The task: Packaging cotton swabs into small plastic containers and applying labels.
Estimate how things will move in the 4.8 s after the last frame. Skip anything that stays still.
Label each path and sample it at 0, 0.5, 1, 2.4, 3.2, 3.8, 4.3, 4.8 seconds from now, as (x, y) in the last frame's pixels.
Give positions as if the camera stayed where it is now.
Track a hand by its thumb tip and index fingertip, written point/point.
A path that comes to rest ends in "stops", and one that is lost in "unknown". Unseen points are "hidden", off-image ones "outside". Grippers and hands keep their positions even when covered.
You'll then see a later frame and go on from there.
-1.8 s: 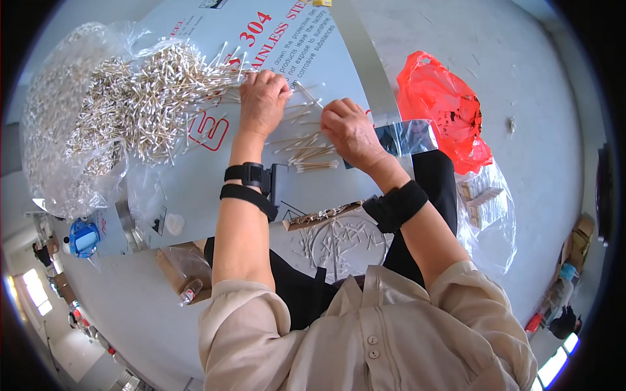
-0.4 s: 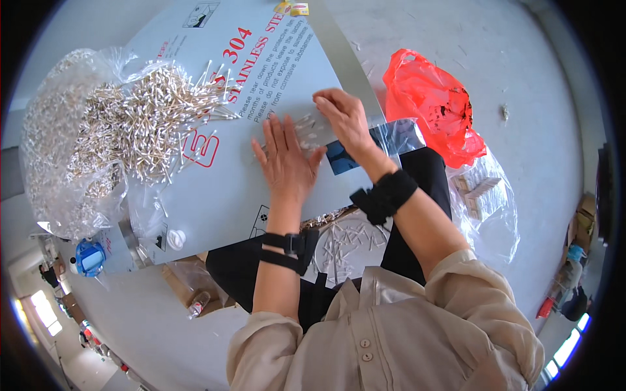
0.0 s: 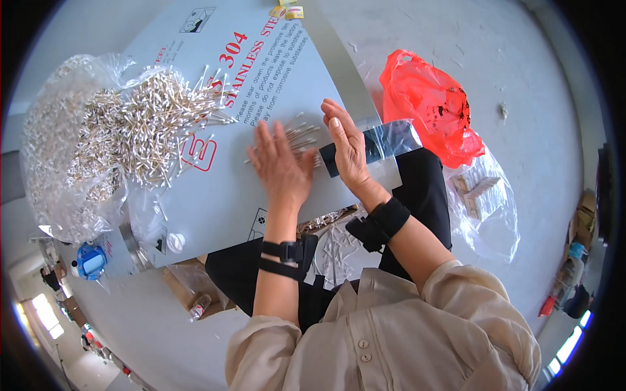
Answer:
bunch of cotton swabs: (299, 142) (291, 146) (297, 150) (310, 151) (313, 157) stops
left hand: (310, 149)/(272, 123) (252, 143)/(240, 129) (289, 166)/(280, 143) (322, 156)/(285, 130) (315, 170)/(279, 145) (290, 167)/(263, 144) (285, 170)/(272, 155) (305, 178)/(305, 175)
right hand: (333, 119)/(322, 107) (309, 105)/(299, 95) (313, 152)/(312, 142) (346, 142)/(338, 134) (347, 127)/(334, 114) (344, 133)/(331, 118) (350, 133)/(339, 123) (339, 167)/(342, 165)

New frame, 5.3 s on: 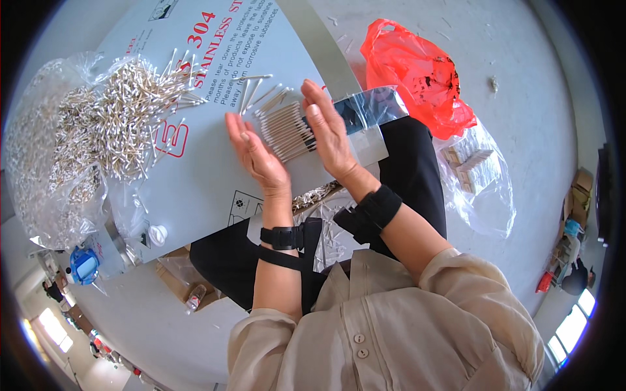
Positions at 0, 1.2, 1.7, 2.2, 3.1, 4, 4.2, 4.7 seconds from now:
left hand: (242, 134)/(232, 116) (252, 131)/(236, 113) (317, 168)/(273, 132) unknown
right hand: (313, 107)/(308, 84) (314, 101)/(306, 83) (335, 124)/(330, 120) (326, 136)/(323, 133) (319, 124)/(317, 122) (313, 124)/(311, 123) (306, 113)/(302, 110) (301, 118)/(302, 117)

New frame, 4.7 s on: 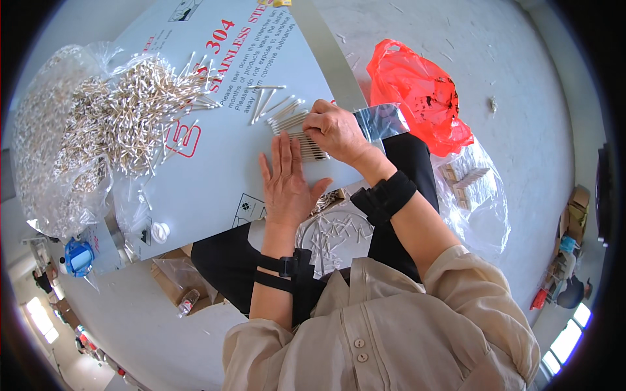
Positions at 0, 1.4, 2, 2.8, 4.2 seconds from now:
bunch of cotton swabs: (306, 143) (305, 146) (314, 143) (341, 133) (350, 132)
left hand: (327, 178)/(294, 138) (304, 153)/(278, 129) (283, 129)/(287, 115) (327, 127)/(313, 106) (352, 151)/(339, 115)
right hand: (309, 129)/(310, 128) (332, 124)/(325, 111) (334, 120)/(327, 105) (360, 114)/(354, 97) (366, 130)/(372, 128)

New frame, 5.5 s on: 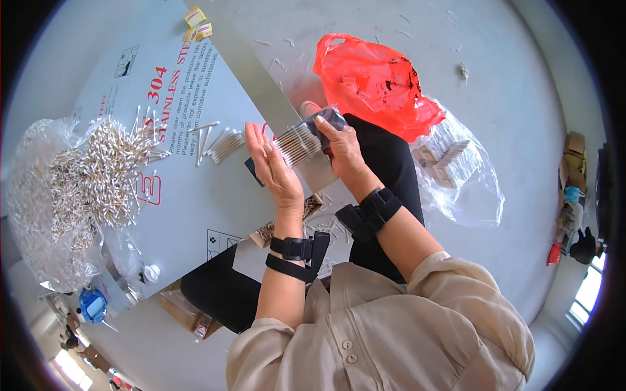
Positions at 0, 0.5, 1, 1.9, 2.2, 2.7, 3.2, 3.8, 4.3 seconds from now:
thick stack of yellow labels: (195, 17) (195, 17) (195, 17) (195, 17) (195, 17) (197, 21) (231, 62) stops
thin stack of yellow labels: (203, 31) (203, 31) (203, 31) (203, 46) (240, 83) (247, 90) stops
thin stack of yellow labels: (190, 34) (190, 34) (190, 34) (195, 54) (230, 89) (221, 91) stops
left hand: (265, 144)/(248, 125) (275, 137)/(257, 119) (214, 107)/(205, 96) (205, 49)/(193, 54) (240, 91)/(225, 90) (202, 31)/(195, 14) (234, 78)/(226, 53) (228, 78)/(224, 59) (230, 73)/(223, 60)
right hand: (317, 117)/(317, 118) (312, 123)/(313, 126) (338, 113)/(333, 115) (337, 105)/(336, 98) (341, 107)/(338, 100) (341, 105)/(339, 100) (281, 77)/(276, 59) (237, 80)/(229, 58) (239, 79)/(230, 54)

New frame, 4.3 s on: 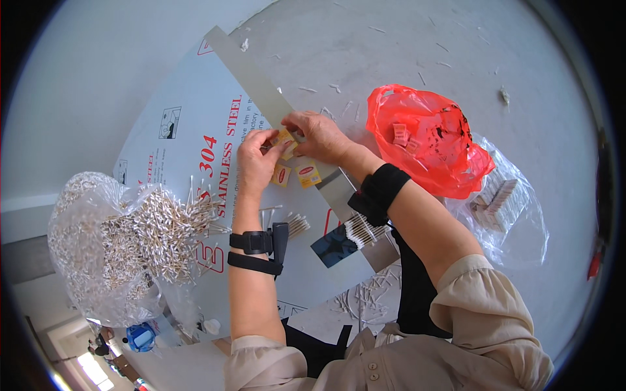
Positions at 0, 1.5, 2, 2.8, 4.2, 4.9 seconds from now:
thick stack of yellow labels: (285, 140) (271, 133) (282, 137) stops
bundle of yellow labels: hidden (291, 146) (325, 207) (355, 196) (326, 172) (321, 165)
left hand: (287, 148)/(278, 132) (264, 131)/(259, 135) (283, 228)/(287, 229) (203, 317)/(203, 320) (312, 183)/(307, 191) (304, 166)/(299, 178)
right hand: (297, 152)/(284, 125) (292, 139)/(291, 128) (319, 202)/(322, 205) (354, 193)/(354, 198) (329, 173)/(329, 175) (324, 162)/(323, 168)

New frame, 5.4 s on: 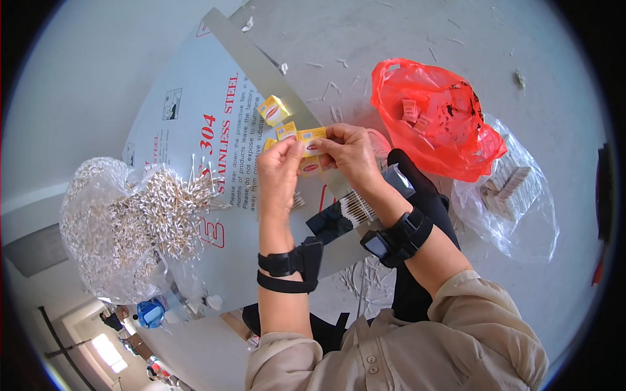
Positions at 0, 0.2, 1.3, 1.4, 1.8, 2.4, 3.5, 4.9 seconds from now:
left hand: (293, 143)/(292, 151) (302, 145)/(299, 152) (284, 147)/(279, 158) (291, 143)/(290, 152) (286, 149)/(284, 160) (210, 302)/(210, 310) (278, 143)/(278, 142) (289, 152)/(281, 158)
right hand: (316, 138)/(315, 142) (313, 140)/(313, 144) (315, 141)/(315, 143) (313, 142)/(312, 144) (314, 141)/(312, 144) (327, 131)/(326, 134) (318, 138)/(316, 142) (320, 137)/(321, 142)

